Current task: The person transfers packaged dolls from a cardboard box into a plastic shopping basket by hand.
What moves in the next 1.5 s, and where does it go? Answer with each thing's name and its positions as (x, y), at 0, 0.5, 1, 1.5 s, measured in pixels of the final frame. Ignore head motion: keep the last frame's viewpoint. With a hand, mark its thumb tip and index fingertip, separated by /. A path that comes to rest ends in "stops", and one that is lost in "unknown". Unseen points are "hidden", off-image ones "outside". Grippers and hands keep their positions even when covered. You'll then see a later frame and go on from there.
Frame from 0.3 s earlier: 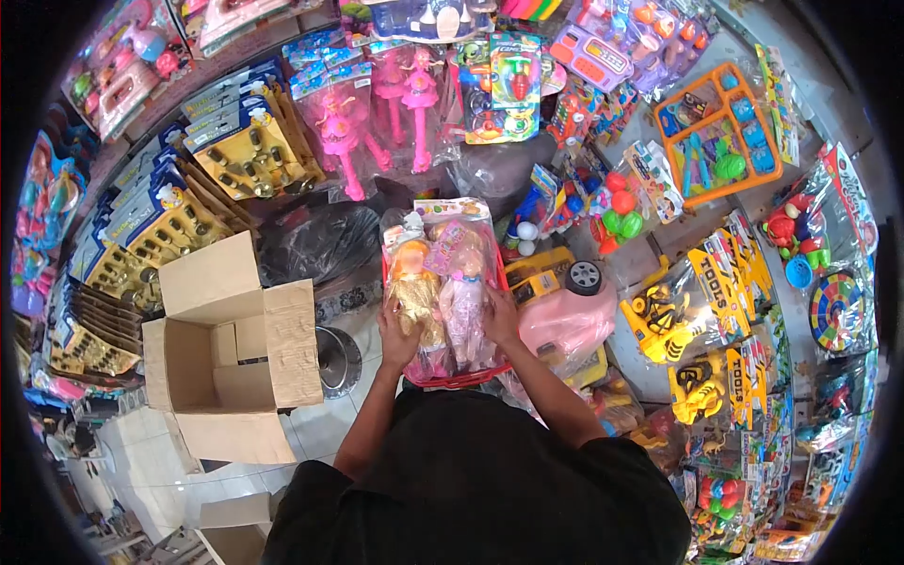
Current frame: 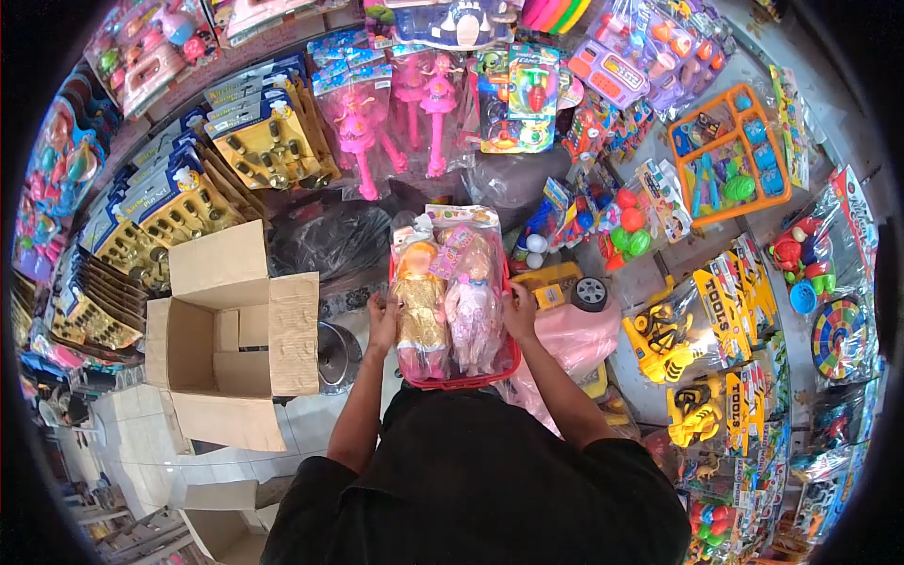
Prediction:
red plastic basket with packaged dolls: (452, 304) (456, 302) (468, 308) (487, 390)
left hand: (394, 297)/(384, 293) (393, 281)/(402, 288) (402, 275)/(416, 278) (451, 337)/(460, 350)
right hand: (505, 292)/(513, 280) (506, 284)/(508, 292) (529, 292)/(524, 305) (545, 413)/(533, 421)

